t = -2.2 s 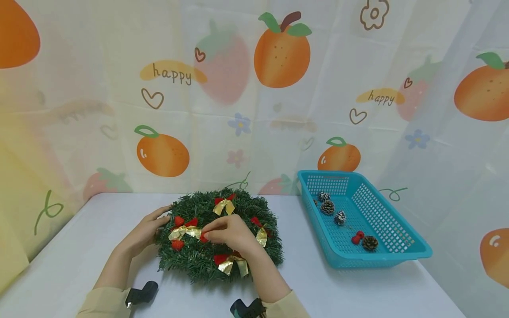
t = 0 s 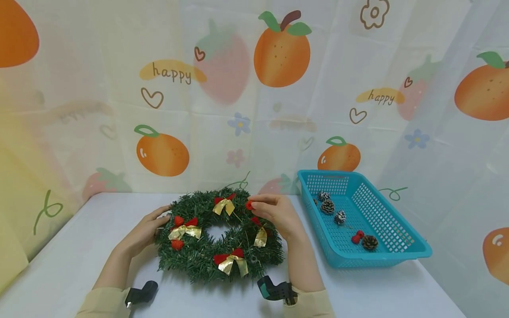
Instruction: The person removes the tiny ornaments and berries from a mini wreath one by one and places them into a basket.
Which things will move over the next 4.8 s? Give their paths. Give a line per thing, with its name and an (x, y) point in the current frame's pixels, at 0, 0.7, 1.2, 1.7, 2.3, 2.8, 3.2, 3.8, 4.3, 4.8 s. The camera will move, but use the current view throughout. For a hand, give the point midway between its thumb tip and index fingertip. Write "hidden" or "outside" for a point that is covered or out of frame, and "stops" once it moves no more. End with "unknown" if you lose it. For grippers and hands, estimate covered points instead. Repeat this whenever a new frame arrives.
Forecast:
small red berry: (250, 205) (270, 199) (280, 196) (290, 196) (300, 196) (314, 198) (322, 201) (333, 208) (336, 214) hidden
right hand: (247, 200) (267, 195) (278, 193) (287, 192) (296, 191) (310, 193) (318, 196) (329, 202) (333, 206) (334, 203)

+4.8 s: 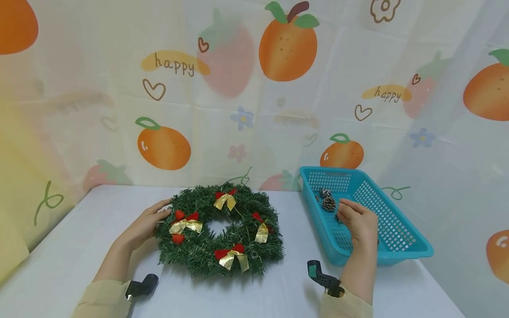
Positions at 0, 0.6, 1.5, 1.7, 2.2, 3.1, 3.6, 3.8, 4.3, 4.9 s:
right hand: (336, 202) (329, 196) (305, 186) (298, 187) (264, 188) (207, 203) (189, 216) (182, 222) (173, 229) (172, 235)

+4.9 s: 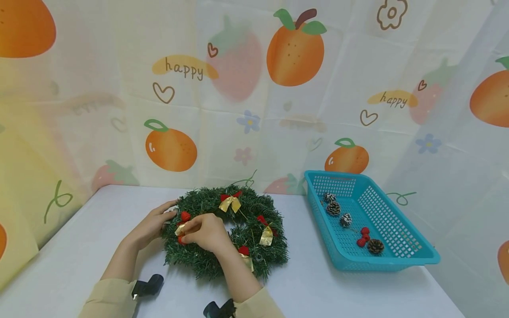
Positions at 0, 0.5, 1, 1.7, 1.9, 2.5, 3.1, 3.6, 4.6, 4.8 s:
small red berry: (181, 239) (182, 239) (182, 239) (183, 238) (184, 236) (197, 223) (208, 217) (218, 211) (233, 204) (238, 204)
right hand: (178, 236) (178, 237) (178, 239) (180, 236) (180, 235) (192, 221) (203, 214) (214, 208) (229, 200) (234, 200)

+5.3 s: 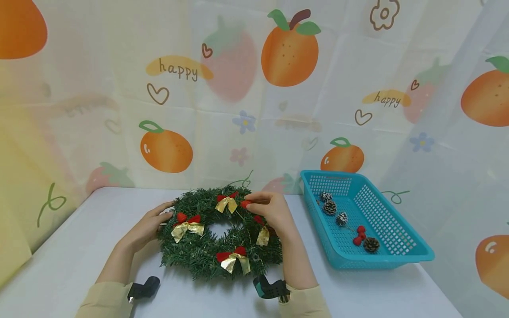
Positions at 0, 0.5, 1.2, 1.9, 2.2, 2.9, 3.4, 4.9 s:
small red berry: (246, 204) (259, 205) (271, 205) (293, 204) (302, 205) (323, 211) (331, 215) (335, 235)
right hand: (241, 201) (254, 202) (268, 200) (289, 201) (298, 202) (318, 207) (326, 213) (330, 215)

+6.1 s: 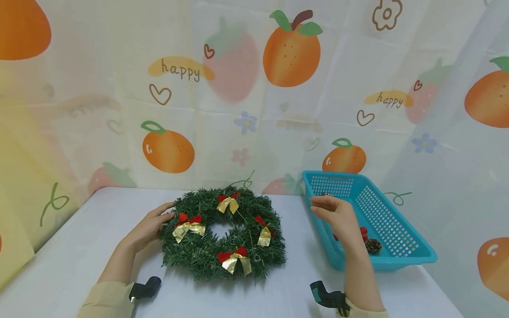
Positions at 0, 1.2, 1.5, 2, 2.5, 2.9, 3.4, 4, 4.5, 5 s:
right hand: (306, 201) (260, 202) (243, 207) (219, 212) (198, 215) (185, 211) (173, 207) (177, 209) (177, 214) (177, 215)

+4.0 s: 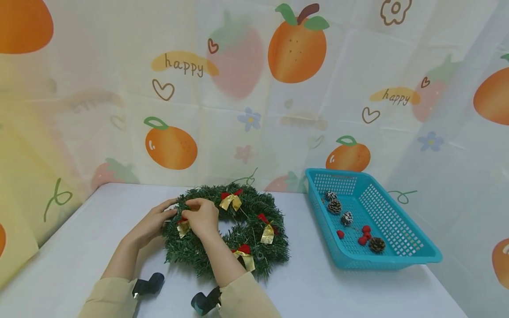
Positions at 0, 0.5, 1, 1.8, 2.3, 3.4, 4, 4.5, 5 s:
small red berry: (185, 218) (185, 214) (186, 213) (189, 208) (192, 203) (223, 195) (235, 192) (250, 188) (262, 185)
right hand: (180, 206) (180, 211) (180, 212) (182, 206) (186, 202) (216, 194) (229, 191) (244, 185) (257, 183)

